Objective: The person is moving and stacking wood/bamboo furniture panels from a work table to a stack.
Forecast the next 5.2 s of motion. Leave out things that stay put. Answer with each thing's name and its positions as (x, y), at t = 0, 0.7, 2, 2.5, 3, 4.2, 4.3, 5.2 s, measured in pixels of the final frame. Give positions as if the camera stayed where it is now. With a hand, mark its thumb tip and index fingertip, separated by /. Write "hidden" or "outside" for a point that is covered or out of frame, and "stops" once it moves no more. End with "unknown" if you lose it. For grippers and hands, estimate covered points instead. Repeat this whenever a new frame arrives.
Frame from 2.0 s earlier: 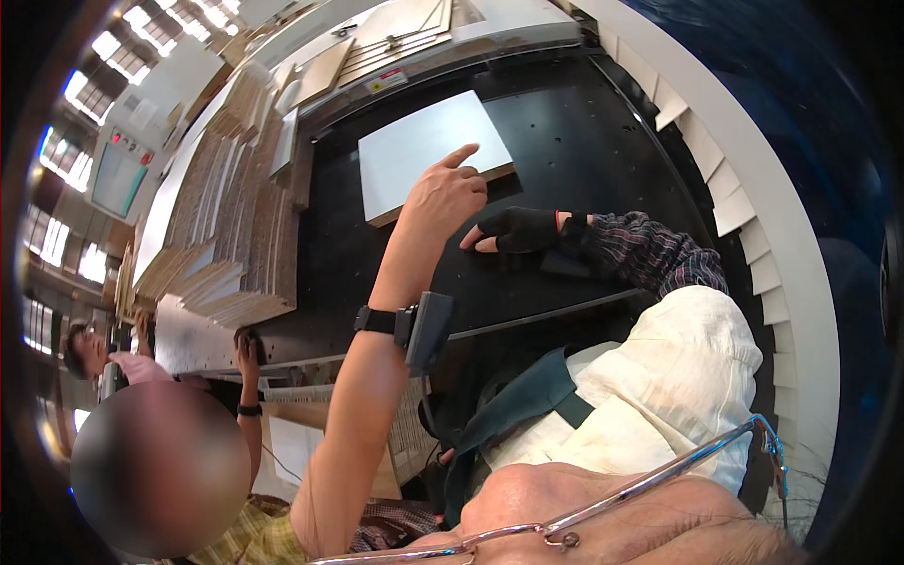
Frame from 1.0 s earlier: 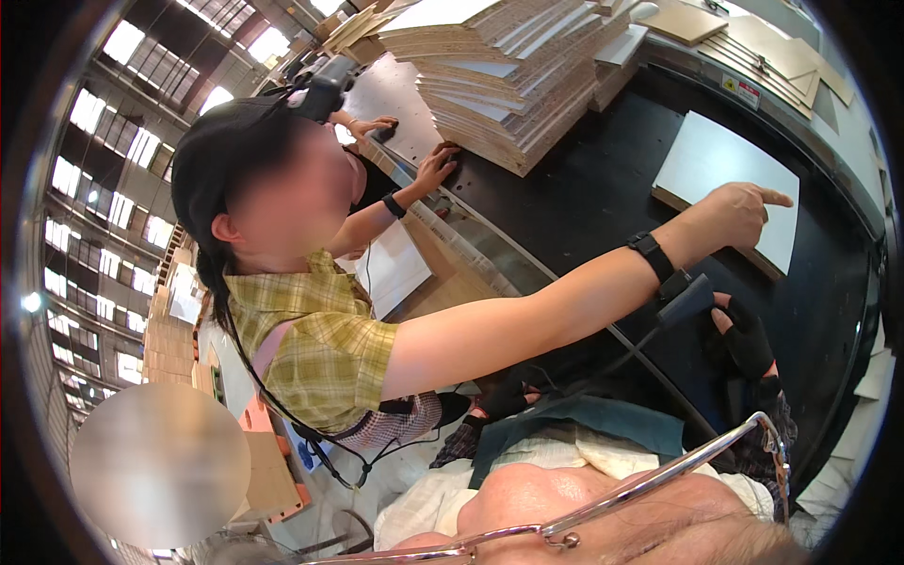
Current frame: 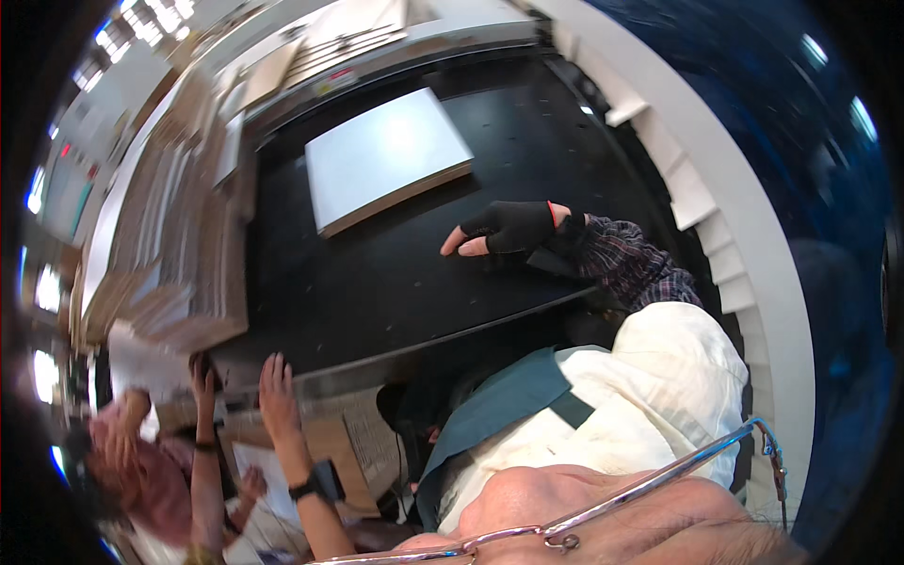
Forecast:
left hand: (276, 378)/(274, 354) (272, 412)/(271, 389) (297, 422)/(292, 397) (286, 407)/(282, 379) (277, 369)/(285, 350) (275, 382)/(281, 360) (274, 381)/(280, 358) (285, 367)/(288, 348)
right hand: (467, 252)/(450, 250) (530, 75)/(548, 68) (525, 121)/(524, 97) (525, 144)/(516, 122) (582, 83)/(584, 67) (617, 89)/(617, 83) (617, 85)/(616, 75) (494, 175)/(495, 143)

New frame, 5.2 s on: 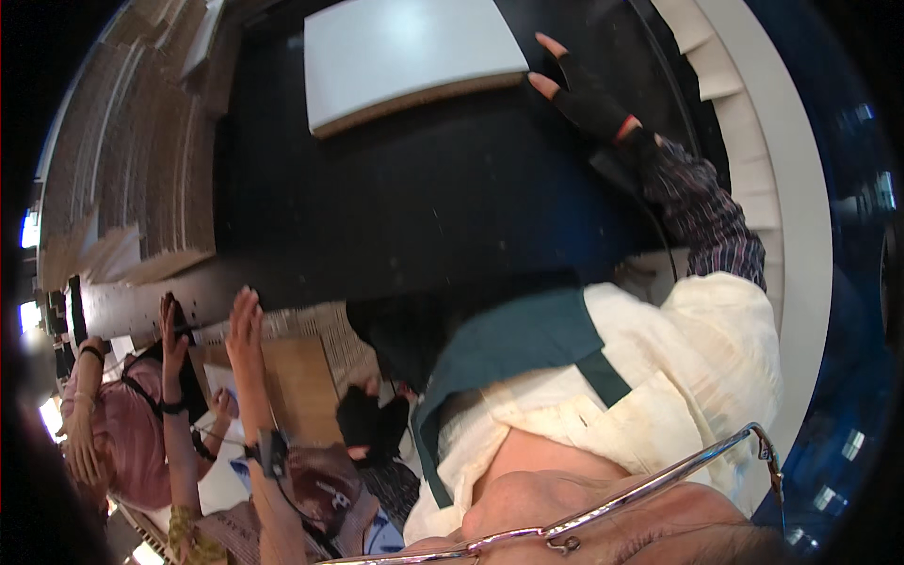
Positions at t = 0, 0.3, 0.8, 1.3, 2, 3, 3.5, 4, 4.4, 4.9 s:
small stack of white laminated panels: (410, 54) (410, 54) (410, 54) (410, 54) (410, 54) (410, 54) (410, 54) (410, 54) (410, 54) (395, 31)
left hand: (251, 317)/(253, 291) (348, 287)/(318, 264) (362, 228)/(323, 199) (355, 229)/(317, 198) (339, 227)/(307, 200) (358, 231)/(319, 205) (359, 233)/(320, 206) (351, 238)/(316, 208) (306, 223)/(259, 151) (347, 152)/(308, 87)
right hand: (535, 76)/(541, 36) (526, 61)/(531, 16) (521, 56)/(521, 16) (497, 53)/(493, 12) (488, 61)/(477, 23) (501, 68)/(487, 33) (504, 70)/(490, 35) (508, 66)/(497, 29) (509, 41)/(520, 7) (504, 84)/(517, 32)

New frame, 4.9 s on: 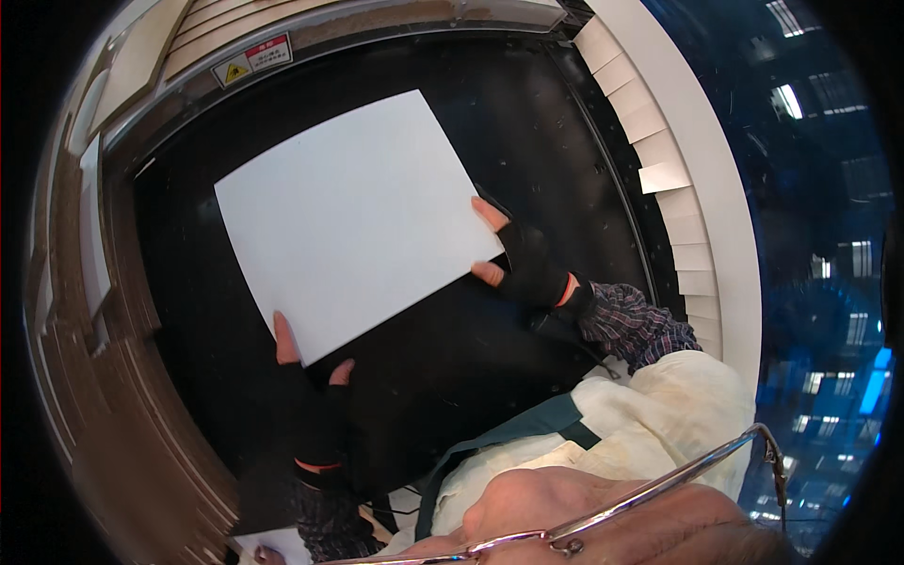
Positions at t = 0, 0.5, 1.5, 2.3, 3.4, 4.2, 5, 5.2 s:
small stack of white laminated panels: (359, 226) (364, 229) (492, 93) (505, 75) (513, 68) (517, 64) (517, 52) (517, 52)
left hand: (343, 366)/(280, 309) (316, 353)/(268, 313) (434, 156)/(405, 113) (459, 133)/(444, 80) (483, 121)/(443, 52) (516, 253)/(500, 179) (485, 267)/(469, 229) (489, 258)/(479, 212)
right hand: (476, 266)/(480, 200) (463, 269)/(478, 199) (518, 157)/(530, 117) (527, 117)/(547, 86) (495, 125)/(500, 97) (492, 118)/(487, 105) (434, 108)/(423, 97) (483, 85)/(485, 63)

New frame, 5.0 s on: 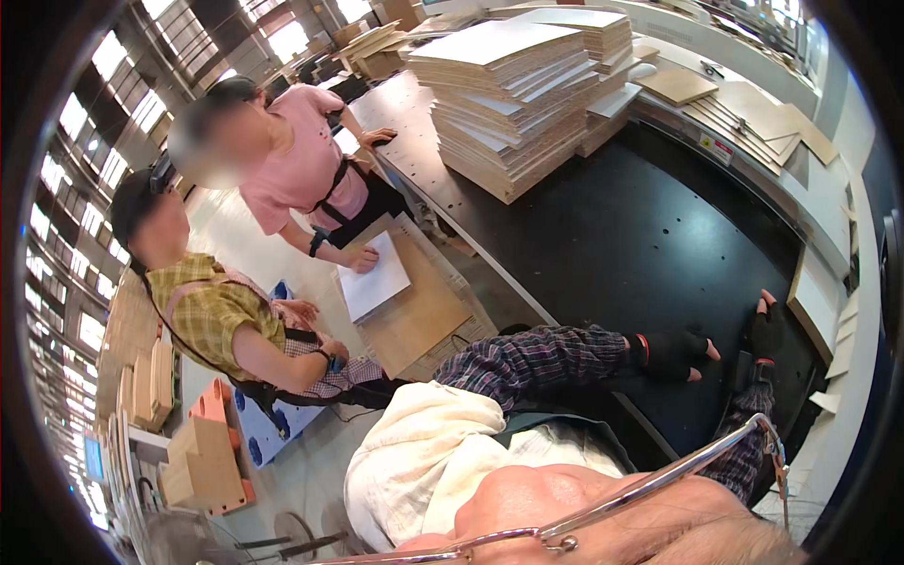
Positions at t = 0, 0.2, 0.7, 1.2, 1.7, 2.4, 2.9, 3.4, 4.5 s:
small stack of white laminated panels: (819, 299) (819, 299) (791, 362) (792, 371) (780, 371) (555, 360) (497, 369) (515, 320) (358, 381)
left hand: (692, 378)/(711, 353) (700, 375)/(724, 352) (742, 393)/(777, 363) (742, 375)/(767, 364) (732, 363)/(756, 354) (476, 397)/(463, 363) (446, 420)/(447, 383) (452, 364)/(449, 336) (339, 397)/(352, 376)
right hand: (762, 302)/(764, 291) (792, 317)/(804, 306) (763, 411)/(792, 400) (787, 416)/(806, 433) (790, 425)/(800, 444) (613, 414)/(660, 386) (584, 392)/(623, 343) (570, 367)/(597, 319) (419, 410)/(429, 368)

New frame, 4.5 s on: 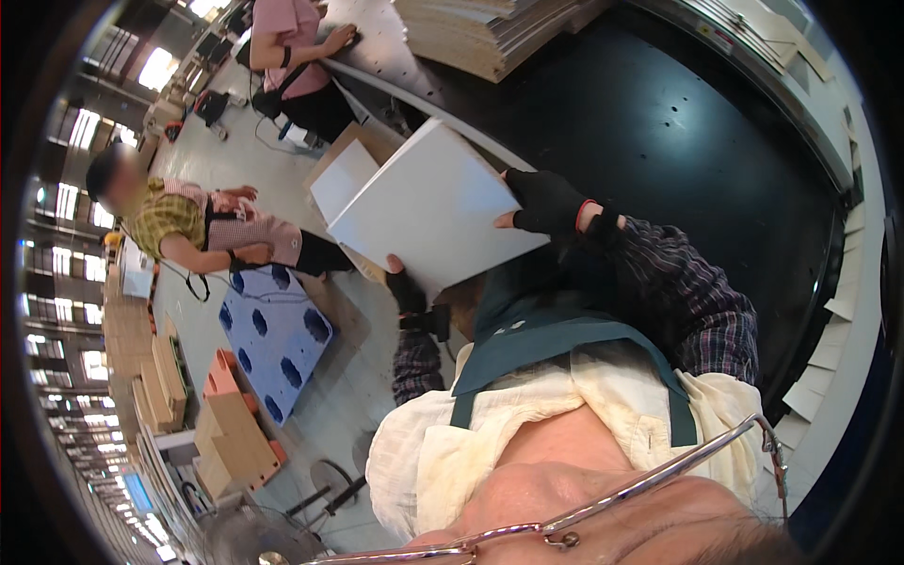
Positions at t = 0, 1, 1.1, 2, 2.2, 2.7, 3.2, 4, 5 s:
small stack of white laminated panels: (435, 209) (389, 233) (390, 234) (344, 182) (346, 171) stops
left hand: (391, 259)/(395, 240) (362, 281)/(367, 277) (362, 292)/(365, 287) (328, 224)/(344, 228) (328, 202)/(338, 213) (329, 212)/(309, 211) (339, 21)/(339, 2) outside outside
right hand: (505, 228)/(503, 187) (450, 246)/(444, 244) (451, 242)/(443, 246) (471, 252)/(463, 239) (480, 240)/(473, 228) (479, 223)/(470, 207) (573, 95)/(551, 76) outside outside

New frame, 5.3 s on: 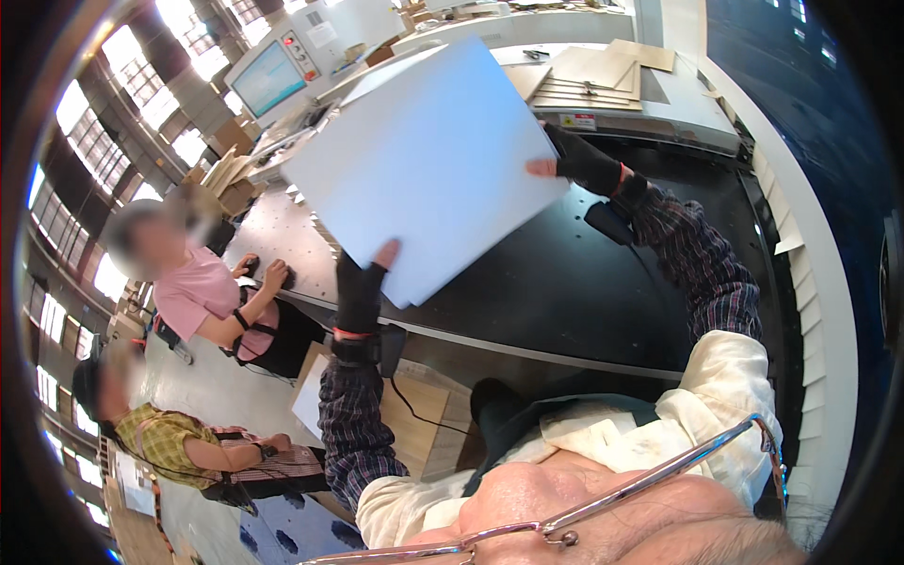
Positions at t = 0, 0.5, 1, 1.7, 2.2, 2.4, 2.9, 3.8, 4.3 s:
bundle of three white chipboard panels: (424, 172) (529, 263) (520, 261) (518, 291) (527, 339) (527, 341) (490, 294) (503, 254) (526, 260)
left hand: (390, 251)/(379, 230) (492, 307)/(472, 288) (493, 306)/(472, 289) (449, 339)/(458, 330) (459, 395)/(481, 378) (458, 394)/(478, 379) (440, 369)/(399, 349) (486, 332)/(463, 317) (538, 362)/(502, 338)
right hand: (532, 170)/(520, 138) (588, 265)/(579, 225) (588, 270)/(579, 237) (563, 282)/(549, 257) (556, 332)/(523, 294) (555, 331)/(523, 290) (557, 282)/(538, 249) (578, 246)/(567, 210) (592, 240)/(568, 257)

